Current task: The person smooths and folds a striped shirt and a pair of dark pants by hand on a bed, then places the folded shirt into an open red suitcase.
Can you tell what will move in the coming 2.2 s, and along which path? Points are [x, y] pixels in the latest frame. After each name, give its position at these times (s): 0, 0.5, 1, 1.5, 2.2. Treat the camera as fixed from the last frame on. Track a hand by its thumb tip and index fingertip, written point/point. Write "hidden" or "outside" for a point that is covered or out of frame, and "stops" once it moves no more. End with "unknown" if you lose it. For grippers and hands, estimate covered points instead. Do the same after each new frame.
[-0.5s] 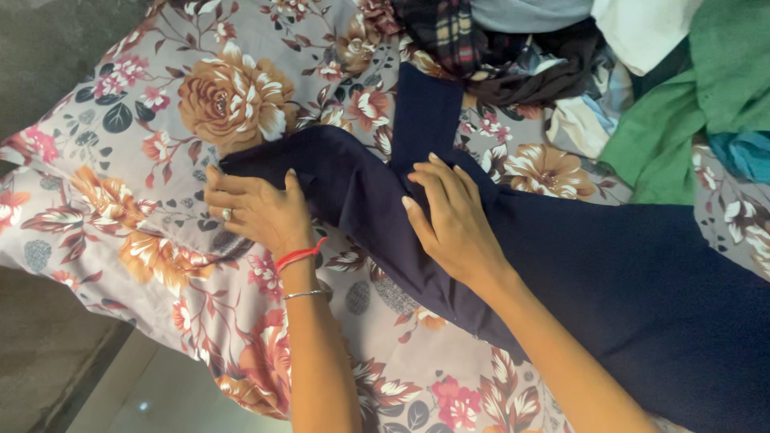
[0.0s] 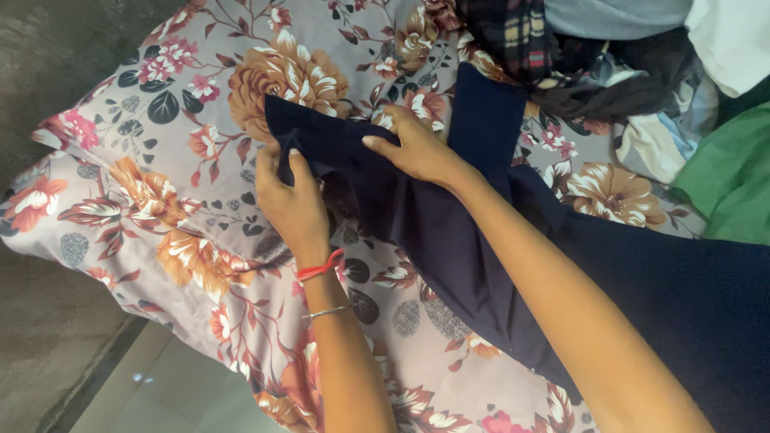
dark navy pants: [493, 265] [456, 235] [450, 215] [459, 220] [507, 254]
left hand: [293, 149]/[278, 142] [266, 143]/[198, 157] [260, 137]/[226, 139] [280, 145]/[262, 151] [338, 116]/[330, 112]
right hand: [364, 139]/[382, 103] [339, 107]/[358, 100] [310, 54]/[321, 56] [292, 50]/[308, 35] [481, 121]/[523, 112]

